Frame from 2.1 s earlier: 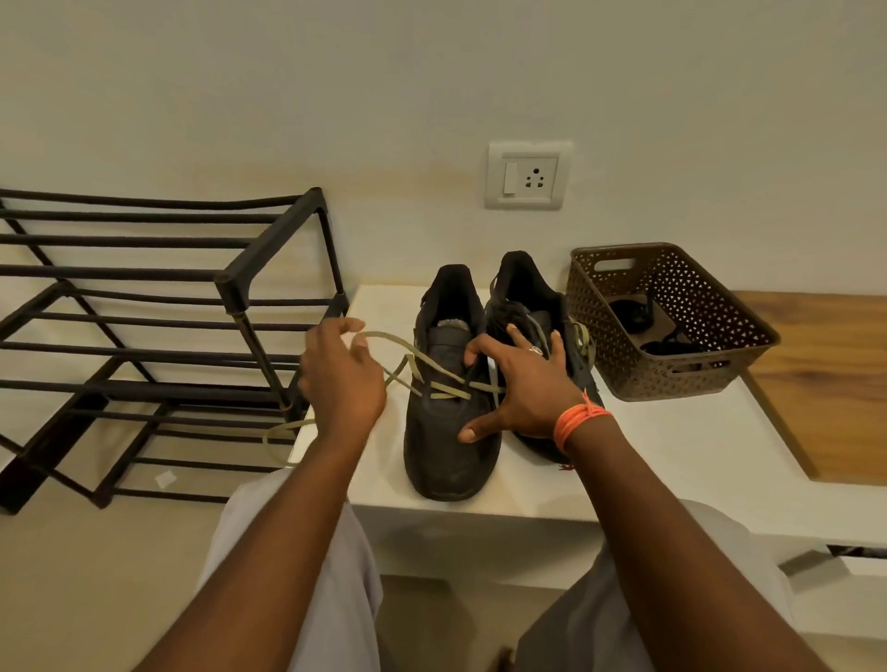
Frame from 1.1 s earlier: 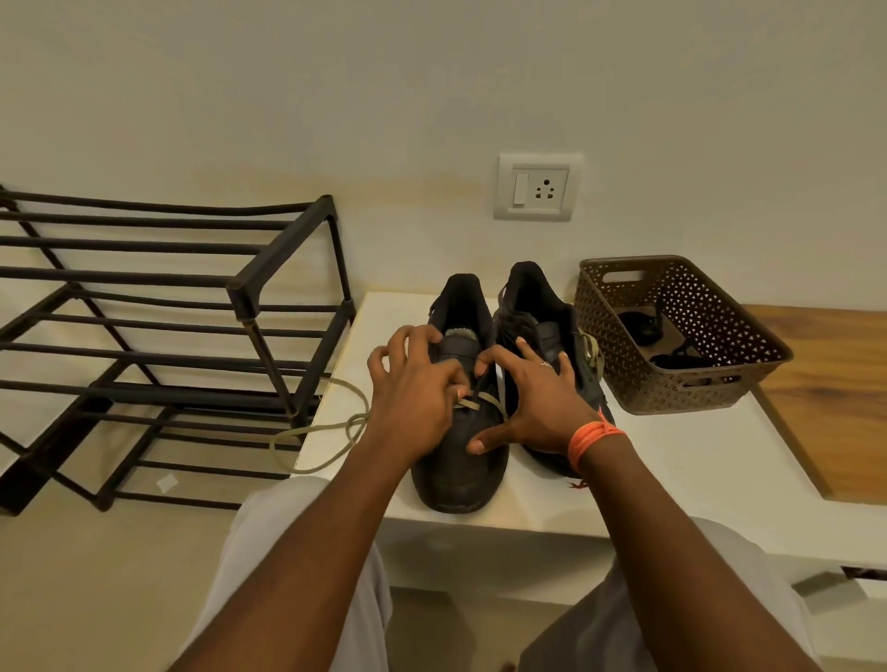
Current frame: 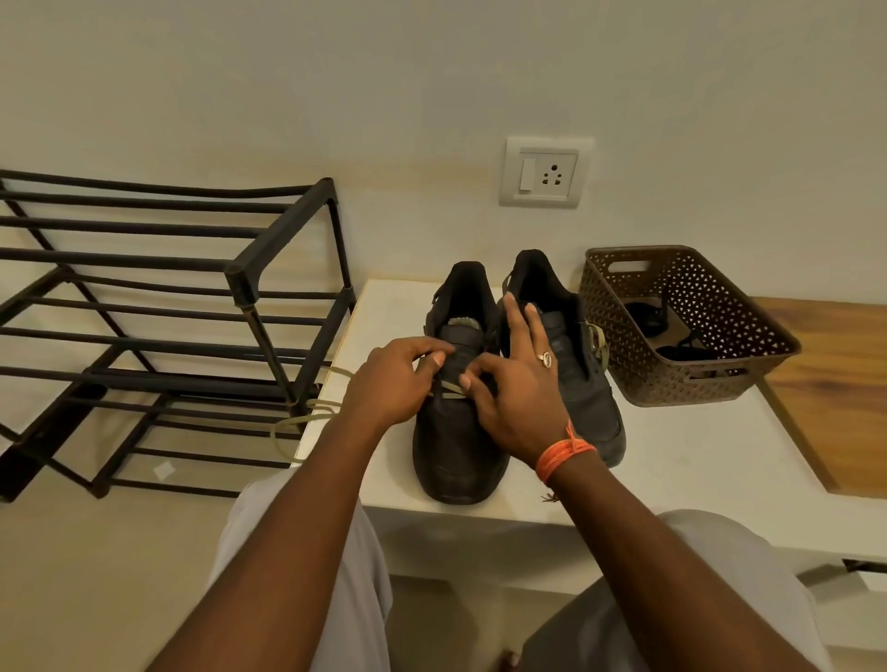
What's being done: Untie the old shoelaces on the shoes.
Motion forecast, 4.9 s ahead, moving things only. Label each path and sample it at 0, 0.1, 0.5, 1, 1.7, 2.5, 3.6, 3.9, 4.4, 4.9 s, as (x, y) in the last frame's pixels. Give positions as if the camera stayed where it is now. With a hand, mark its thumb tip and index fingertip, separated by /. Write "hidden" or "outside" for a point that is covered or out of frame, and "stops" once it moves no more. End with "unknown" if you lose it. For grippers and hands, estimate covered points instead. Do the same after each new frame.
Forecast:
olive green shoelace: (449, 387) (442, 390) (442, 389) (445, 382) (440, 384) (459, 372) (469, 368) (480, 354) (463, 392) (470, 367)
left hand: (440, 350)/(447, 342) (433, 358)/(448, 338) (427, 354)/(450, 340) (423, 362)/(448, 348) (423, 366)/(444, 348) (417, 367)/(443, 340) (416, 361)/(443, 337) (414, 361)/(447, 335) (415, 361)/(441, 335) (435, 354)/(446, 339)
right hand: (462, 374)/(466, 379) (442, 383)/(449, 384) (458, 377)/(460, 383) (453, 373)/(460, 373) (453, 375)/(457, 374) (476, 366)/(477, 350) (481, 364)/(483, 345) (524, 335)/(523, 338) (464, 377)/(457, 369) (479, 355)/(475, 356)

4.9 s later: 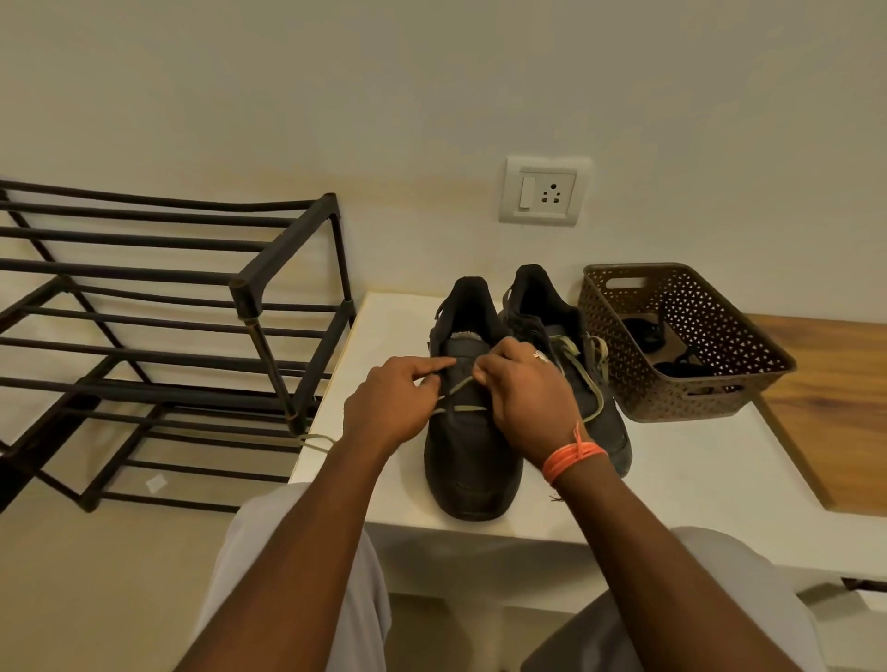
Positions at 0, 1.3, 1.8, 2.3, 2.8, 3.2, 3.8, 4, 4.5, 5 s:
olive green shoelace: (471, 382) (473, 418) (465, 409) (425, 392) (410, 378) (424, 366) (443, 389) (397, 396) (433, 407) (495, 357)
left hand: (436, 368)/(447, 354) (461, 405)/(461, 395) (458, 382)/(463, 355) (393, 347)/(393, 321) (355, 330)/(354, 306) (386, 338)/(371, 327) (443, 382)/(446, 373) (370, 347)/(365, 327) (447, 356)/(425, 368) (436, 357)/(421, 363)
right hand: (480, 370)/(476, 371) (459, 451)/(467, 385) (467, 454)/(476, 388) (466, 453)/(475, 388) (466, 453)/(475, 387) (467, 452)/(476, 386) (468, 453)/(474, 387) (462, 432)/(471, 383) (445, 397)/(450, 404) (561, 332)/(575, 335)

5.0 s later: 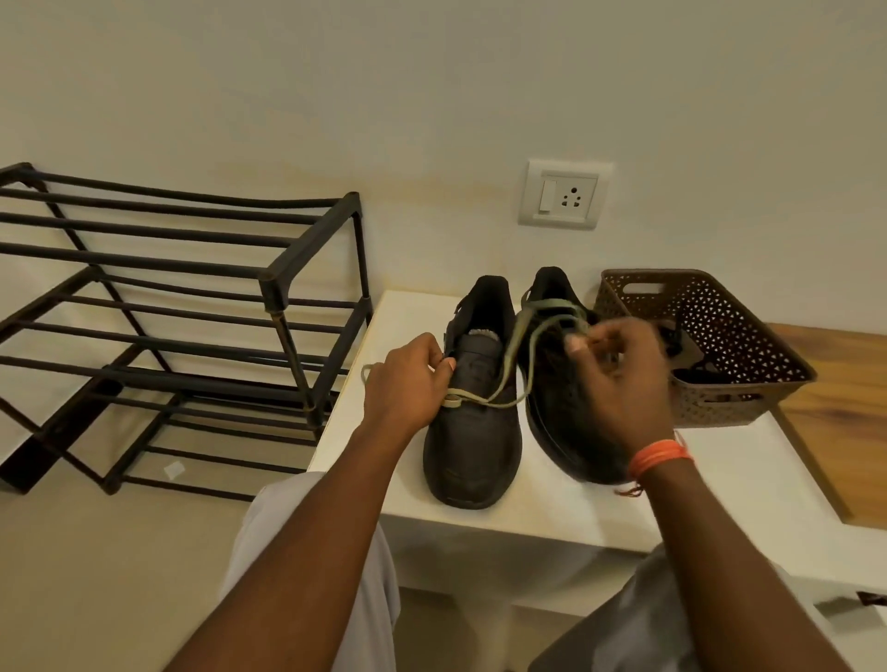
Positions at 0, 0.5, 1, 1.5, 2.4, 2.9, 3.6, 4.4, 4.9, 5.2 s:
black sneaker: (474, 394) (476, 392) (474, 392) (478, 392) (483, 394) (485, 393) (468, 388) (537, 365) (537, 365) (489, 383)
olive green shoelace: (513, 356) (456, 395) (456, 396) (472, 369) (471, 388) (538, 367) (557, 408) (541, 378) (675, 334) (626, 269)
left hand: (453, 354)/(439, 360) (455, 355)/(441, 363) (452, 355)/(440, 362) (457, 359)/(445, 363) (452, 356)/(445, 362) (454, 353)/(444, 361) (439, 346)/(429, 353) (541, 375)/(543, 390) (605, 303)/(603, 293) (533, 366)/(528, 333)
right hand: (580, 333)/(593, 336) (455, 406)/(453, 380) (463, 395)/(470, 390) (484, 386)/(492, 359) (477, 397)/(482, 389) (619, 329)/(622, 336) (582, 349)/(581, 357) (539, 371)/(523, 368) (639, 326)/(627, 335) (619, 281)/(631, 276)

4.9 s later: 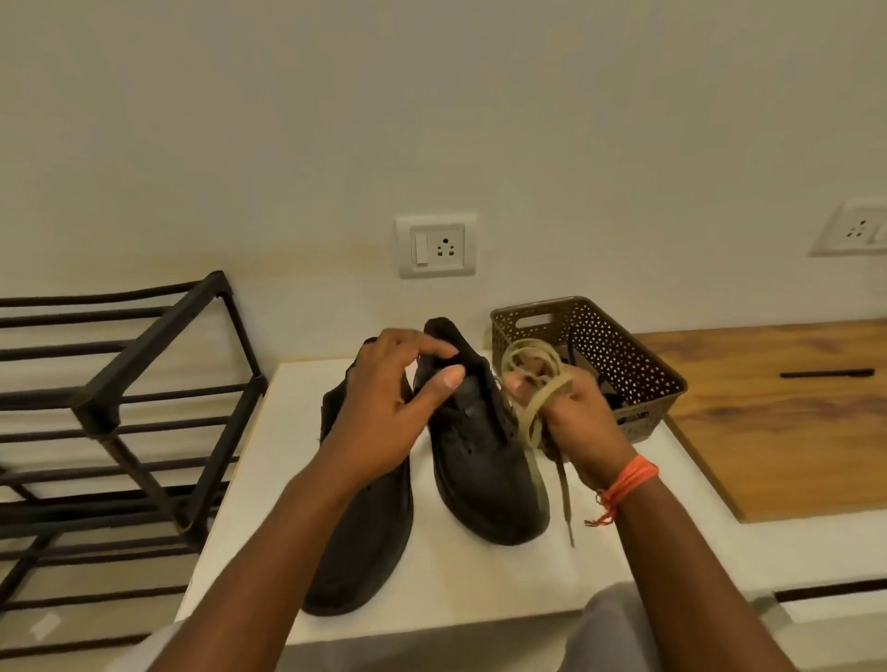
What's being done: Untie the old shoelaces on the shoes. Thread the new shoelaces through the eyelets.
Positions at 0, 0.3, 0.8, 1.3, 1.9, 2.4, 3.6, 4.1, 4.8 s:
black sneaker: (369, 492) (361, 474) (341, 462) stops
black sneaker: (477, 434) (477, 434) (471, 424) (464, 437) (443, 450) stops
olive green shoelace: (534, 388) (495, 320) (491, 392) stops
black shoelace: (604, 392) (599, 396) (591, 402) (584, 408) (448, 481) (416, 618) (433, 555) (440, 515) (389, 471)
left hand: (458, 370)/(462, 355) (417, 436)/(410, 399) (505, 462)/(485, 418) (498, 460)/(459, 448) (435, 452)/(427, 405) (343, 487)/(343, 507) (344, 454)/(363, 487) (336, 464)/(281, 409) (260, 444)/(284, 446)
right hand: (510, 377)/(502, 387) (496, 327)/(508, 320) (533, 347)/(514, 343) (564, 409)/(570, 391) (453, 439)/(450, 418) (455, 492)/(449, 469) (473, 476)/(472, 466) (474, 486)/(456, 470) (498, 469)/(518, 503)

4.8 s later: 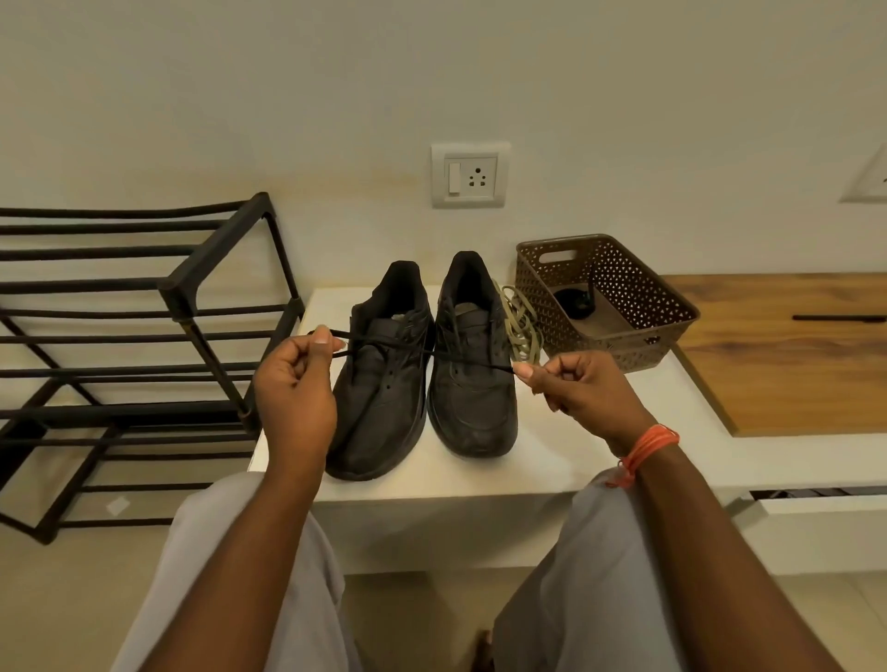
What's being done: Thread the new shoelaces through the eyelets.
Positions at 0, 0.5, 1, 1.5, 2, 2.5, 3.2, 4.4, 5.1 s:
black shoelace: (430, 353) (512, 520) (475, 491) (476, 492) (465, 506) (474, 508) (474, 505) (482, 498) (485, 516)
left hand: (322, 325)/(339, 333) (527, 553)/(513, 549) (459, 367)/(449, 359) (451, 363)/(457, 369) (444, 355)/(451, 364) (467, 388)/(442, 374) (458, 353)/(443, 377) (451, 356)/(445, 378) (479, 419)/(453, 377)
right hand: (522, 363)/(537, 394) (670, 301)/(645, 324) (496, 359)/(488, 347) (487, 366)/(485, 352) (461, 366)/(459, 359) (477, 365)/(474, 364) (469, 373)/(462, 368) (458, 366)/(465, 370) (478, 391)/(475, 395)

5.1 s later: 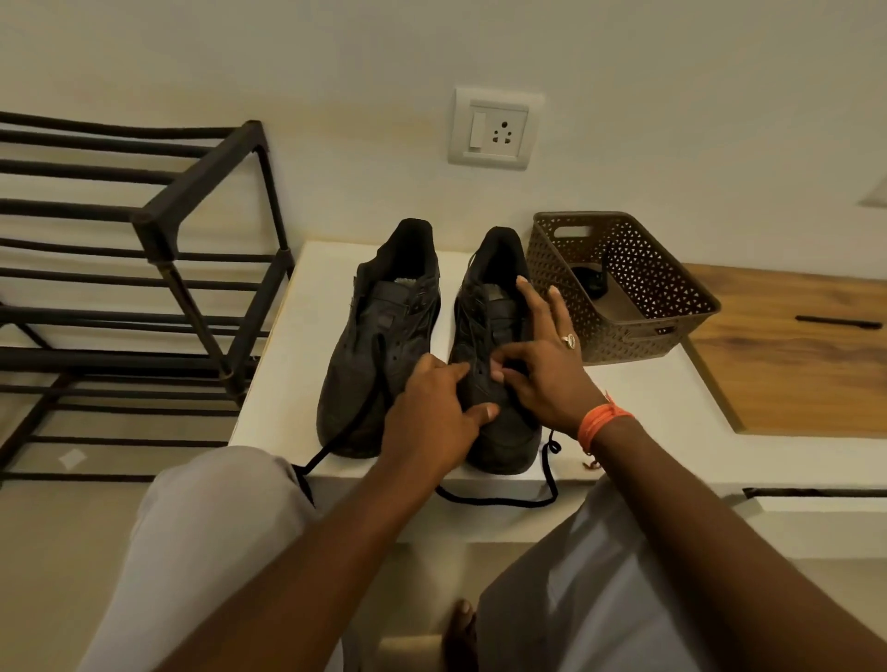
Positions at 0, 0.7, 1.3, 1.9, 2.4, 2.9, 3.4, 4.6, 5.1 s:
black shoelace: (492, 502) (490, 512) (488, 507) (491, 521) (497, 517) (483, 510) (484, 508) (493, 507) (492, 511)
left hand: (495, 401)/(467, 353) (483, 401)/(467, 355) (479, 399)/(467, 353) (479, 403)/(471, 361) (478, 410)/(471, 366) (494, 363)/(465, 375) (486, 392)/(469, 378) (486, 390)/(480, 376) (487, 394)/(481, 376)

